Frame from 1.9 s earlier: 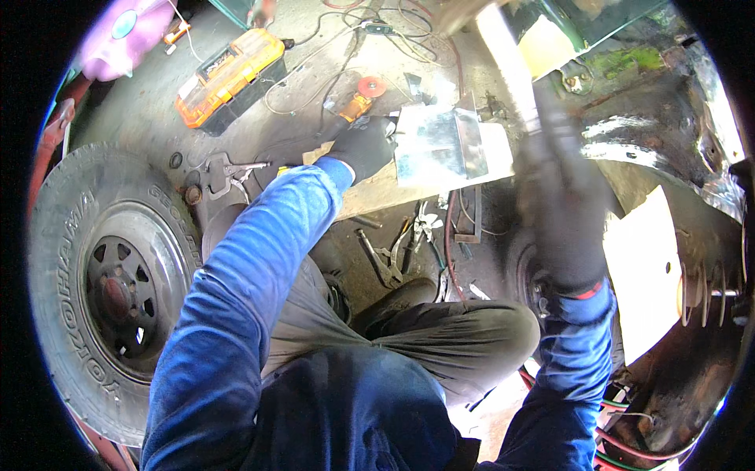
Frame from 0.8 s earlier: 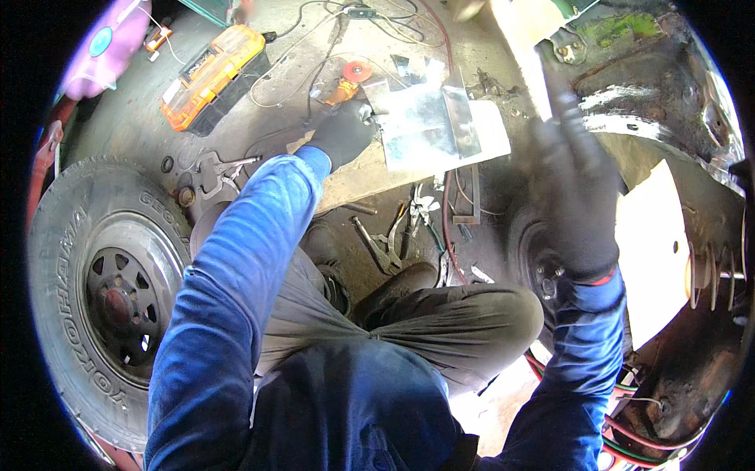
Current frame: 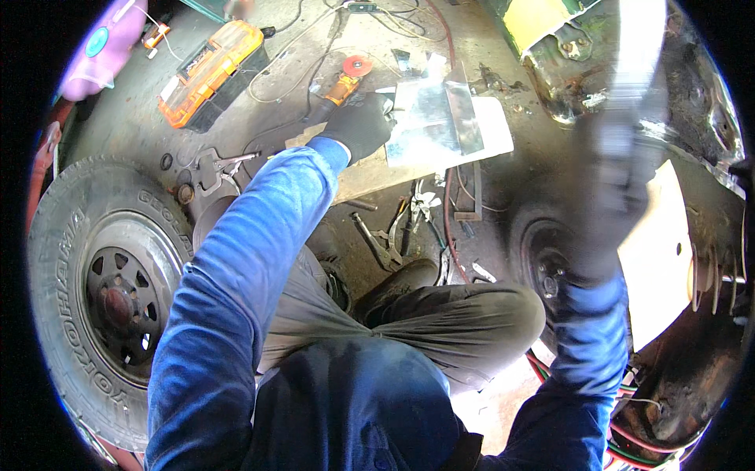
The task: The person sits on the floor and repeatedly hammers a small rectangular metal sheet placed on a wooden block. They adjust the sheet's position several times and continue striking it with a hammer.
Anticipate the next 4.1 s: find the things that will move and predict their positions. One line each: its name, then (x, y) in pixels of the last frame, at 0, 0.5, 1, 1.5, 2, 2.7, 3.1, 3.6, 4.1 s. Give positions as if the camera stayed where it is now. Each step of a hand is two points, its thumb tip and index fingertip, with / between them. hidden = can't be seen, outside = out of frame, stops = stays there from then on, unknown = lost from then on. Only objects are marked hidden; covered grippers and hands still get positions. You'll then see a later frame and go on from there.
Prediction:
metal-handled hammer: (637, 53) (685, 73) (551, 67) (489, 110) (652, 73) (598, 66) (530, 138) (469, 158) (530, 127)
flat steel chisel: (403, 100) (407, 97) (410, 96) (410, 92) (427, 97) (436, 99) (411, 94) (367, 97) (386, 106)
left hand: (392, 120)/(378, 110) (398, 119)/(387, 117) (403, 118)/(391, 116) (404, 115)/(399, 111) (411, 115)/(399, 107) (424, 115)/(414, 116) (408, 116)/(400, 111) (366, 120)/(360, 115) (382, 122)/(372, 120)
right hand: (589, 119)/(615, 68) (635, 103)/(648, 59) (566, 138)/(568, 91) (522, 177)/(519, 132) (597, 128)/(613, 88) (548, 130)/(563, 80) (529, 174)/(538, 154) (481, 196)/(482, 176) (527, 188)/(535, 156)

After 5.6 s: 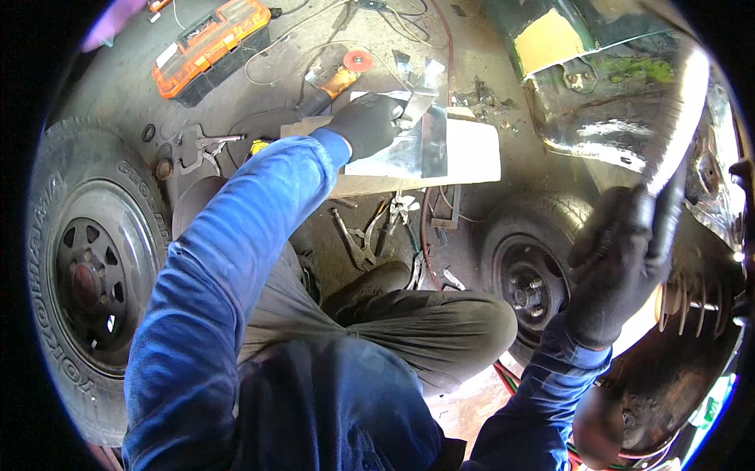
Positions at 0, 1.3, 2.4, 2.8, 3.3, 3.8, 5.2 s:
metal-handled hammer: (682, 115) (546, 123) (475, 145) (483, 128) (500, 137) (516, 162) (515, 142)
flat steel chisel: (415, 110) (418, 106) (407, 80) (408, 91) (402, 102) (409, 93) (422, 97)
left hand: (400, 124)/(392, 117) (407, 122)/(395, 114) (400, 103)/(393, 98) (405, 116)/(393, 113) (410, 124)/(394, 126) (407, 117)/(396, 114) (418, 113)/(397, 112)
right hand: (613, 198)/(635, 155) (542, 196)/(557, 152) (445, 176)/(449, 173) (457, 161)/(454, 161) (474, 171)/(476, 168) (495, 201)/(494, 206) (527, 223)/(534, 174)

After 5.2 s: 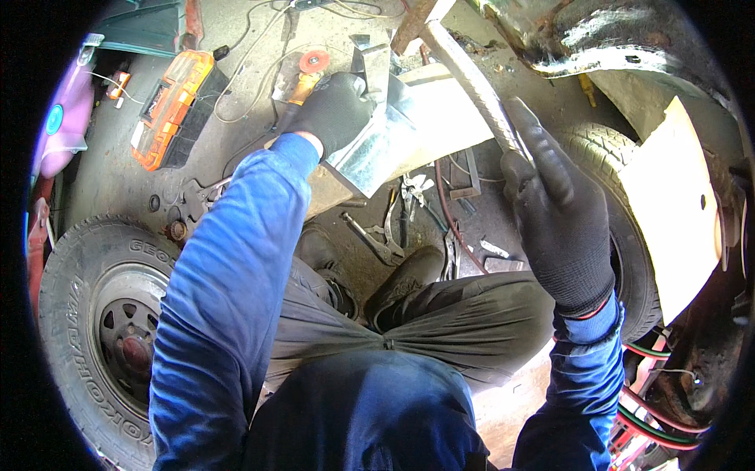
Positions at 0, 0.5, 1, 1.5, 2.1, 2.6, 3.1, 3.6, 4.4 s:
metal-handled hammer: (475, 85) (467, 81) outside (490, 105) (483, 107) (505, 77) (474, 120) (392, 245) (446, 203)
flat steel chisel: (376, 75) (388, 77) (399, 77) (373, 70) (384, 72) (392, 71) (407, 72) (317, 86) (360, 85)
left hand: (378, 95)/(359, 102) (379, 98)/(360, 99) (377, 98)/(366, 91) (372, 91)/(363, 93) (372, 93)/(366, 89) (383, 94)/(368, 86) (385, 98)/(374, 92) (330, 114)/(327, 112) (357, 116)/(353, 118)
right hand: (530, 184)/(517, 118) (524, 178)/(510, 112) (555, 126)/(567, 52) (522, 189)/(521, 133) (517, 185)/(517, 132) (534, 163)/(541, 104) (487, 203)/(500, 157) (414, 300)/(420, 258) (451, 256)/(458, 228)

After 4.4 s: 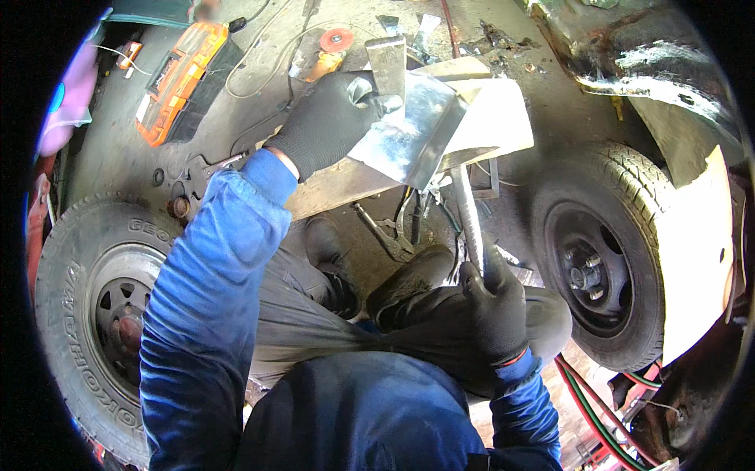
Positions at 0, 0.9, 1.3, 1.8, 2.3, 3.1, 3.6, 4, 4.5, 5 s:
metal-handled hammer: (467, 212) (493, 166) (484, 184) (522, 176) (539, 157) hidden (558, 165) (665, 162) (564, 169) (632, 171)
flat steel chisel: (388, 73) (405, 89) (408, 92) (426, 98) (446, 94) (439, 101) (422, 95) (432, 100) (439, 108) (430, 95)
left hand: (381, 107)/(376, 109) (381, 118)/(376, 112) (387, 121)/(383, 114) (404, 115)/(401, 111) (415, 115)/(414, 107) (417, 121)/(409, 111) (406, 119)/(399, 109) (417, 121)/(403, 115) (416, 126)/(412, 112) (411, 120)/(402, 110)
right hand: (466, 269)/(477, 239) (498, 221)/(504, 190) (484, 242)/(493, 209) (517, 244)/(531, 209) (566, 234)/(596, 183) (669, 292)/(707, 244) (550, 261)/(578, 210) (622, 272)/(655, 215) (550, 253)/(577, 202) (597, 273)/(631, 220)

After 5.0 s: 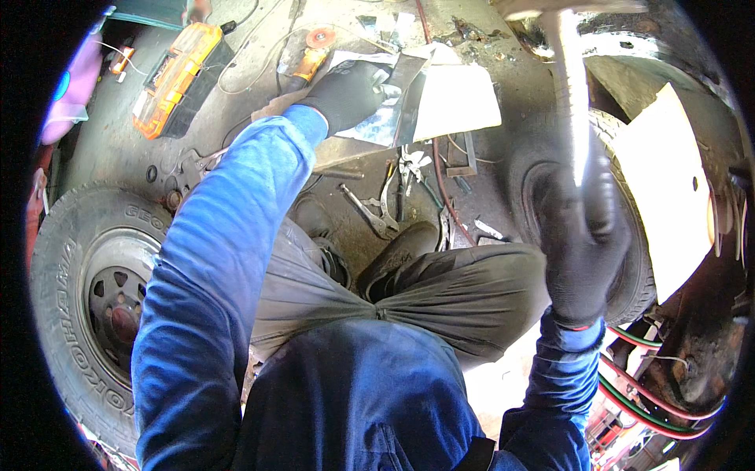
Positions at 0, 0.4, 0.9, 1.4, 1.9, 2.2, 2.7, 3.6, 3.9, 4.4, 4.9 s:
metal-handled hammer: (573, 94) (493, 108) (510, 94) (486, 101) (500, 90) (532, 66) (537, 53) (493, 86) (486, 92) (437, 133) (423, 123)
flat steel chisel: (405, 74) (407, 74) (357, 29) (377, 65) (384, 71) (389, 73) (392, 72) (406, 83) (349, 41) (338, 73) (325, 77)
left hand: (389, 95)/(381, 89) (400, 98)/(385, 86) (357, 56)/(343, 60) (367, 84)/(354, 81) (370, 87)/(369, 82) (376, 90)/(369, 85) (379, 91)/(369, 82) (390, 92)/(389, 86) (349, 71)/(334, 68) (330, 93)/(321, 90) (322, 98)/(316, 95)
right hand: (563, 183)/(585, 139) (505, 180)/(522, 132) (506, 146)/(518, 121) (486, 139)/(487, 128) (496, 155)/(500, 130) (532, 154)/(552, 104) (532, 156)/(549, 101) (504, 166)/(514, 113) (497, 168)/(510, 120) (458, 182)/(462, 148) (451, 182)/(449, 137)

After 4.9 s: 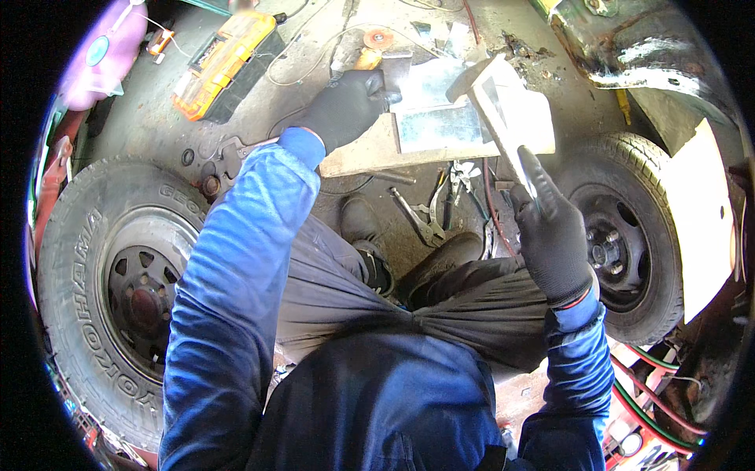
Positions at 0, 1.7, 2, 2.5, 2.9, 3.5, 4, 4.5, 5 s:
metal-handled hammer: (501, 135) (487, 100) (535, 93) (551, 87) (534, 100) (540, 145) (563, 99) (531, 110) (568, 61)
flat steel chisel: (396, 78) (399, 85) (408, 82) (413, 80) (409, 73) (358, 54) (379, 81) (383, 78) (390, 77)
left hand: (393, 97)/(384, 94) (401, 112)/(391, 110) (410, 110)/(398, 107) (415, 103)/(398, 98) (413, 97)/(401, 100) (385, 63)/(394, 62) (394, 106)/(379, 93) (398, 101)/(385, 91) (405, 99)/(389, 89)
right hand: (523, 195)/(524, 152) (525, 177)/(520, 126) (555, 163)/(572, 97) (565, 152)/(570, 99) (555, 166)/(559, 120) (557, 219)/(561, 176) (579, 186)/(589, 132) (544, 145)/(540, 89) (568, 152)/(578, 89)

